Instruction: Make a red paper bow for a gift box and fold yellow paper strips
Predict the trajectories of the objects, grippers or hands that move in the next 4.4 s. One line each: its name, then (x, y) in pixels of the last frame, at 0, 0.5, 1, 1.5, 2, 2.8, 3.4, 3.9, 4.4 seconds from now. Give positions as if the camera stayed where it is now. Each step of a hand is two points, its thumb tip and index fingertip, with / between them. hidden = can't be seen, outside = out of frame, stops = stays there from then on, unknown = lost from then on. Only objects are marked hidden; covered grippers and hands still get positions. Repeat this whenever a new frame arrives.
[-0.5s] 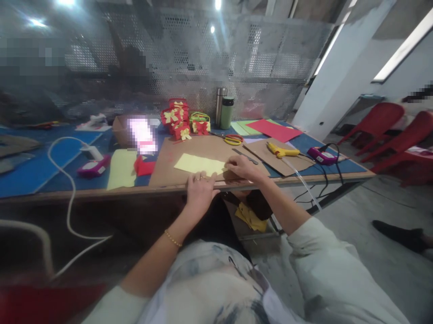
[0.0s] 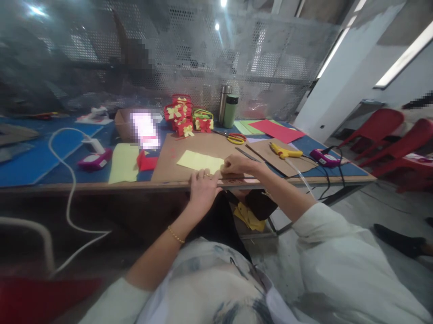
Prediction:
left hand: (221, 188)/(219, 172) (223, 190)/(220, 174) (220, 188)/(220, 171) (221, 188)/(219, 172) (222, 169)/(217, 165) (220, 176)/(214, 182) (216, 180)/(215, 182) (217, 180)/(214, 184) (217, 178)/(213, 180)

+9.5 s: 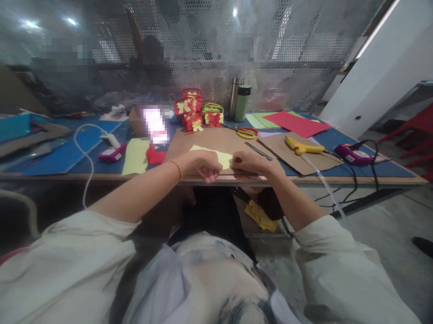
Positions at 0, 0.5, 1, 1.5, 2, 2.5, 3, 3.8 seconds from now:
pale yellow paper strip: (212, 155) (211, 158) (211, 159) (219, 162) (217, 162) (219, 162) (221, 160) (219, 157)
left hand: (217, 176)/(216, 180) (224, 184)/(223, 175) (211, 184)/(212, 165) (209, 190)/(211, 176) (200, 180)/(206, 178) (206, 175)/(208, 178) (209, 166)/(207, 172) (204, 165)/(203, 168)
right hand: (233, 166)/(236, 168) (238, 160)/(235, 163) (221, 182)/(225, 168) (234, 168)/(236, 163) (215, 182)/(211, 174) (220, 181)/(215, 179) (218, 178)/(215, 178) (213, 177)/(210, 173)

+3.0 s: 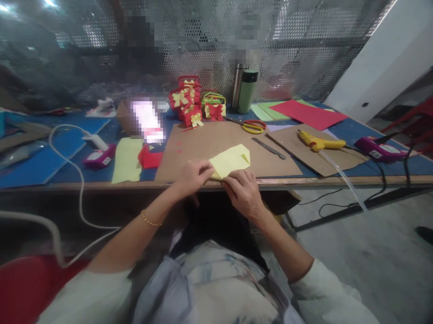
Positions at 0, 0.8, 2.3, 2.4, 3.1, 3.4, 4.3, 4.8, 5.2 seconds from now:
left hand: (213, 169)/(211, 176) (207, 166)/(206, 170) (206, 165)/(205, 168) (205, 164)/(206, 169) (206, 169)/(207, 173) stops
right hand: (224, 183)/(221, 182) (218, 181)/(215, 176) (217, 181)/(215, 176) (216, 181)/(215, 176) (217, 181)/(215, 176) (216, 181)/(215, 176) (217, 181)/(215, 176) (216, 181)/(215, 176) (209, 183)/(215, 179)

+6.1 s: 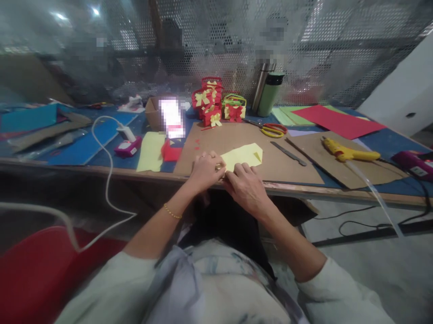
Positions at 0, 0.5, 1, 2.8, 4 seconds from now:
left hand: (222, 169)/(223, 169) (209, 165)/(214, 161) (221, 171)/(212, 175) (214, 170)/(205, 168) (215, 173)/(208, 171)

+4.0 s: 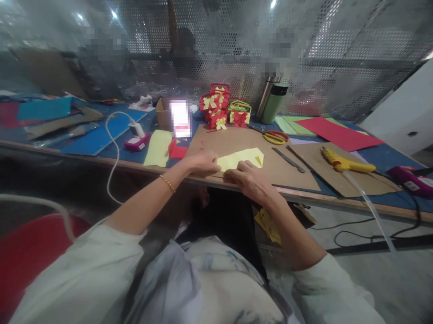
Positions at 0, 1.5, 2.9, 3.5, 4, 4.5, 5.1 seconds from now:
left hand: (217, 172)/(211, 169) (217, 171)/(212, 170) (218, 164)/(222, 156) (223, 169)/(220, 168) stops
right hand: (232, 176)/(227, 177) (236, 177)/(234, 184) (233, 168)/(225, 170) (230, 166)/(223, 168) (233, 167)/(223, 169) stops

